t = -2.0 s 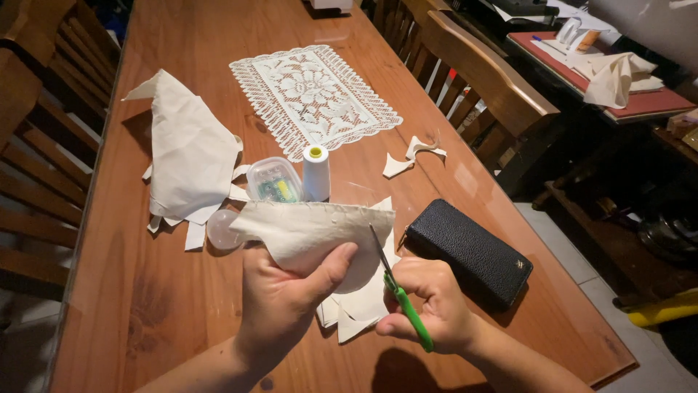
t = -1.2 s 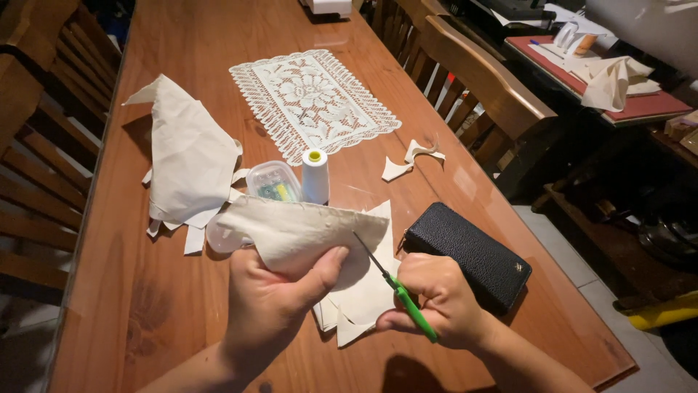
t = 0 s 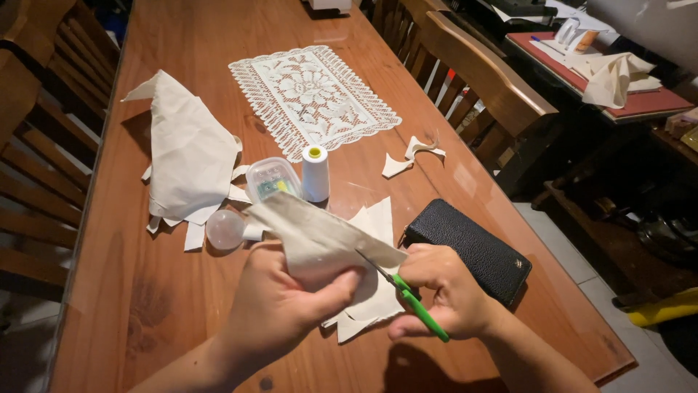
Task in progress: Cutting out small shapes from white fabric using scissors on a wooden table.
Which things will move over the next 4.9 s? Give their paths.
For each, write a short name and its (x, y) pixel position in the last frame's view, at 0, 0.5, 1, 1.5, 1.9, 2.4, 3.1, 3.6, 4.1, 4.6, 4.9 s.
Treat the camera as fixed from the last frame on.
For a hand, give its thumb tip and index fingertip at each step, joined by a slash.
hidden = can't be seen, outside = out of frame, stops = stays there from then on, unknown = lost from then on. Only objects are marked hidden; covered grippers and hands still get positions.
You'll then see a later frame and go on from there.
small white fabric piece: (322, 237) (323, 227) (325, 232) (340, 233) (336, 229) (356, 231) (373, 230) (381, 240) (378, 230) (386, 243) (394, 261)
left hand: (357, 274)/(358, 276) (352, 263)/(346, 281) (353, 273)/(337, 303) (360, 276)/(332, 317) (353, 274)/(333, 310) (359, 275)/(330, 321) (349, 280)/(343, 304) (357, 290)/(337, 318) (354, 266)/(352, 285) (348, 281)/(345, 304) (355, 290)/(350, 312)
right hand: (394, 336)/(420, 304) (385, 323)/(415, 305) (387, 332)/(418, 306) (395, 341)/(415, 310) (387, 332)/(421, 304) (392, 338)/(409, 312) (394, 342)/(416, 311) (394, 344)/(416, 309) (384, 331)/(407, 305) (394, 334)/(405, 311) (389, 335)/(420, 307)

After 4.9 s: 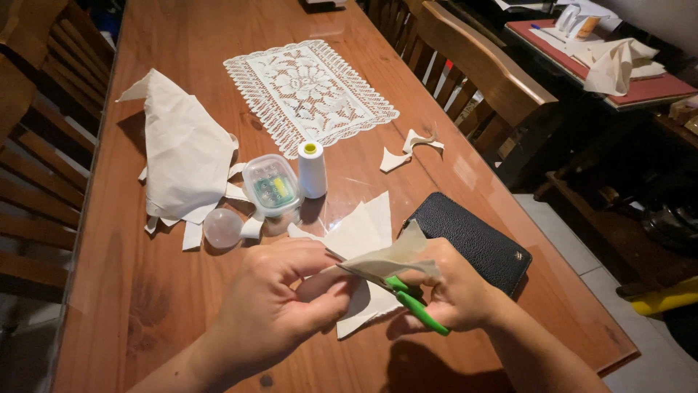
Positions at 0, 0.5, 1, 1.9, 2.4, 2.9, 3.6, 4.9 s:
green-handled scissors: (394, 285) (392, 281) (392, 281) (400, 284) (397, 286) (392, 289) (389, 243) (428, 167)
small white fabric piece: (390, 257) (388, 259) (389, 258) (395, 263) (391, 262) (387, 259) (344, 332) (393, 152)
white fabric circle: hidden hidden hidden (320, 282) (323, 283) (325, 288) hidden (246, 289)
left hand: (349, 287)/(344, 310) (346, 273)/(347, 287) (347, 269)/(340, 299) (348, 277)/(325, 309) (352, 276)/(332, 307) (348, 291)/(343, 313) (309, 252)/(312, 251) (336, 313)/(326, 314)
right hand: (385, 332)/(417, 303) (389, 336)/(362, 273) (387, 331)/(364, 273) (391, 331)/(412, 305) (382, 326)/(408, 298) (384, 323)/(390, 286) (375, 289)/(405, 271) (400, 184)/(414, 175)

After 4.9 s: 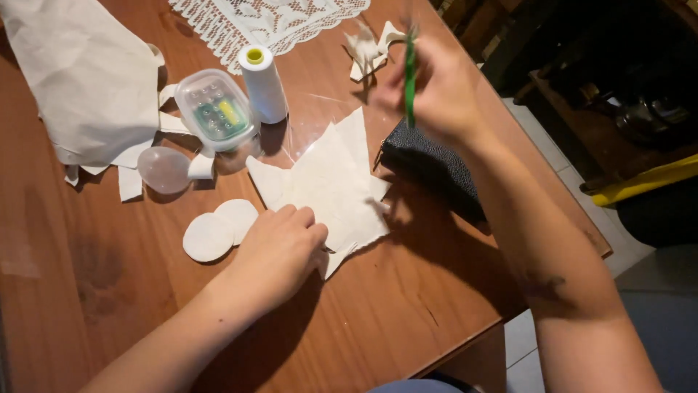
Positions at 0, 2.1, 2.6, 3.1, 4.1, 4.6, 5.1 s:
green-handled scissors: (410, 68) (331, 251) (535, 178) (458, 192) (498, 113) (476, 92) (428, 116)
pointed white fabric panel: (338, 188) (335, 182) (464, 222) (429, 238) (429, 191) (381, 196) (337, 164)
left hand: (315, 248)/(304, 251) outside (77, 61)/(111, 54) (155, 85)/(178, 75) (370, 132)/(355, 113) (346, 202)/(342, 186) (316, 183)/(310, 194)
right hand: (376, 94)/(393, 81) (355, 244)/(350, 224) (492, 227)/(494, 211) (453, 234)/(451, 224) (448, 182)/(454, 162) (416, 144)/(422, 124) (388, 170)/(377, 145)

